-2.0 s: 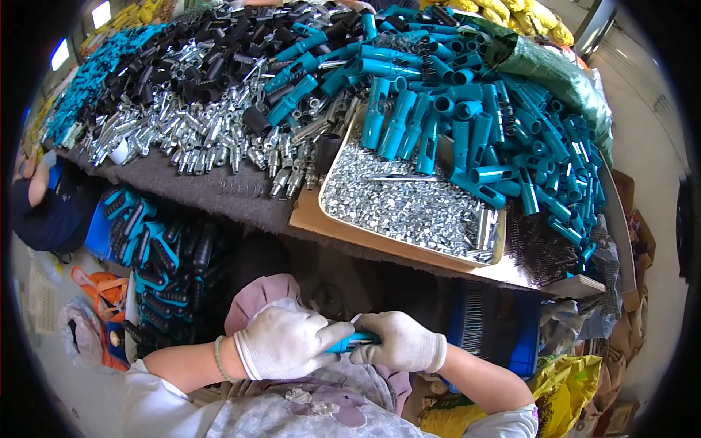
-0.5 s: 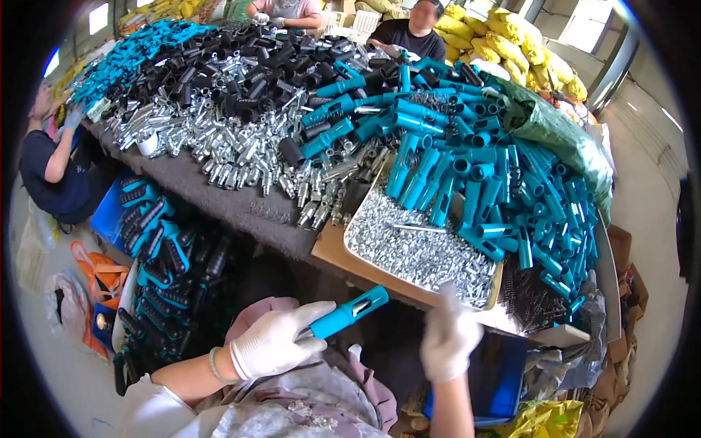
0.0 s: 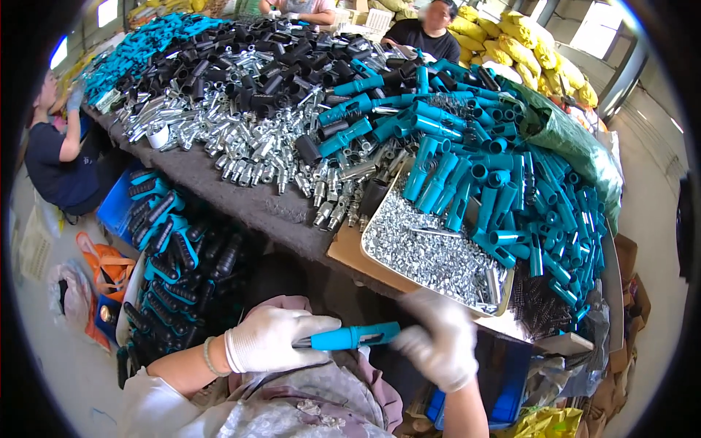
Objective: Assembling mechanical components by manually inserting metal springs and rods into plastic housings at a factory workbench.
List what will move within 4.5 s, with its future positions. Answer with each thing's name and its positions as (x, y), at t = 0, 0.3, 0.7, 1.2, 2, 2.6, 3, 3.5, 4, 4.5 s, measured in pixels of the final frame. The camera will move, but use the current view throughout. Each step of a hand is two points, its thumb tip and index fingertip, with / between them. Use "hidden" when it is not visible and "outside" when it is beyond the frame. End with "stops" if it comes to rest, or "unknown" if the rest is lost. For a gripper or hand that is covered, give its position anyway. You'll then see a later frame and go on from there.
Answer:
teal plastic housing with metal tube: (350, 337) (331, 368) (332, 371) (368, 344) (349, 344) (330, 342) (353, 336) (330, 315) (314, 304) (325, 297)
left hand: (325, 358)/(335, 327) (309, 380)/(332, 355) (324, 387)/(337, 363) (336, 352)/(357, 331) (327, 341)/(350, 312) (332, 357)/(346, 311) (337, 356)/(342, 321) (321, 333)/(335, 318) (296, 308)/(321, 302) (319, 321)/(325, 294)
right hand: (397, 335)/(411, 299) (338, 382)/(343, 360) (338, 386)/(341, 363) (387, 319)/(384, 302) (353, 332)/(354, 323) (351, 348)/(347, 322) (425, 256)/(432, 248) (424, 247)/(433, 242) (434, 236)/(439, 238) (336, 317)/(337, 312)

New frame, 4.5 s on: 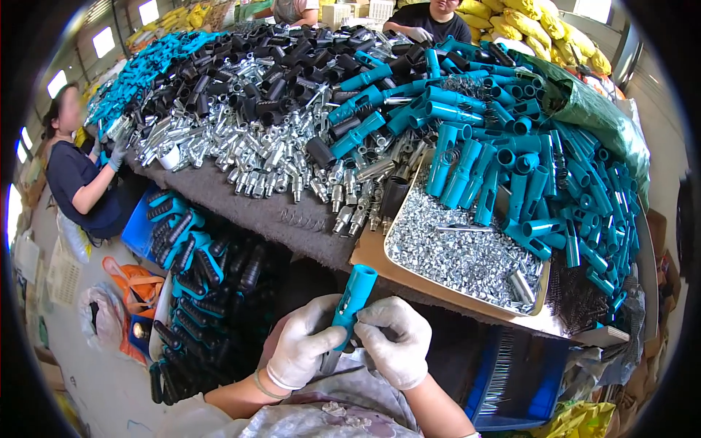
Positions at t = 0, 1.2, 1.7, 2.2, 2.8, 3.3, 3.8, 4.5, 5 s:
teal plastic housing with metal tube: (349, 308) (350, 330) (341, 316) (325, 304) (349, 328) (382, 362) (396, 358) (387, 368) (403, 366)
black plastic grip sleeve: (393, 197) (393, 197) (393, 197) (400, 223) (411, 267) (435, 323) (477, 315) (422, 341) (398, 367)
left hand: (344, 333)/(350, 304) (339, 332)/(351, 331) (325, 317)/(344, 313) (304, 315)/(329, 296) (332, 345)/(348, 320) (374, 377)/(384, 358) (381, 373)/(390, 355) (384, 359)/(398, 356) (404, 392)/(401, 354)
right hand: (360, 329)/(362, 324) (347, 341)/(350, 325) (338, 321)/(341, 306) (402, 200)/(391, 197) (434, 280)/(412, 246) (461, 329)/(437, 281) (499, 328)/(477, 284) (442, 343)/(428, 311) (500, 320)/(500, 317)

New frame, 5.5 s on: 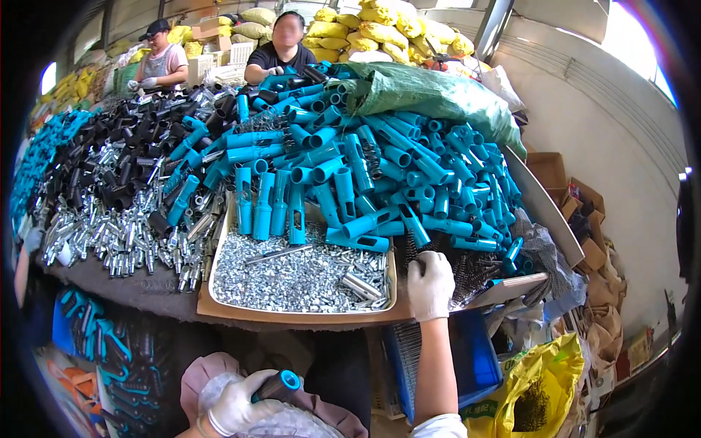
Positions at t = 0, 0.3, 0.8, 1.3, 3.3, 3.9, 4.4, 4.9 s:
teal plastic housing with metal tube: (278, 385) (272, 383) (245, 400) (233, 387) hidden hidden hidden hidden
black plastic grip sleeve: (273, 388) (266, 384) (264, 395) (246, 379) hidden hidden hidden hidden
left hand: (282, 406)/(275, 376) (279, 402)/(273, 371) (265, 410)/(262, 381) (253, 396)/(243, 359) (218, 361)/(208, 329) (253, 413)/(241, 379) (248, 412)/(244, 383) (255, 412)/(262, 405)
right hand: (415, 262)/(421, 259) (399, 259)/(396, 249) (274, 382)/(270, 369) (241, 363)/(236, 356) (313, 213)/(292, 205) (268, 356)/(263, 343) (280, 403)/(244, 365) (276, 408)/(251, 413)

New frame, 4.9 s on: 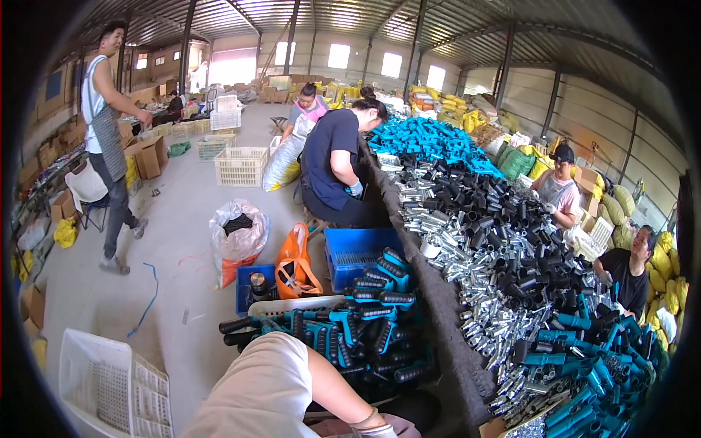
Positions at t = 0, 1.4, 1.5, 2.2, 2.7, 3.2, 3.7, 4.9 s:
teal plastic housing with metal tube: hidden (402, 425) (402, 424) (478, 380) (452, 376) (455, 393) (462, 403) outside
black plastic grip sleeve: hidden hidden hidden hidden (451, 413) (456, 419) (462, 427) outside
left hand: outside outside outside (490, 397)/(492, 397) (469, 350)/(474, 357) (475, 358)/(477, 368) (484, 373)/(487, 374) (461, 351)/(466, 338)

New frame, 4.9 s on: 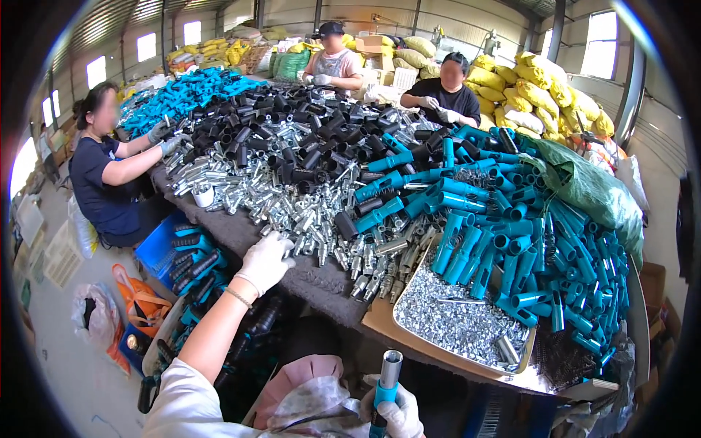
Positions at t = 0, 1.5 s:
teal plastic housing with metal tube: (386, 394) (379, 415)
teal plastic handle: (377, 434) (448, 425)
left hand: (293, 264)/(290, 249) (337, 401)/(354, 387)
right hand: (374, 398)/(367, 376) (362, 419)/(365, 397)

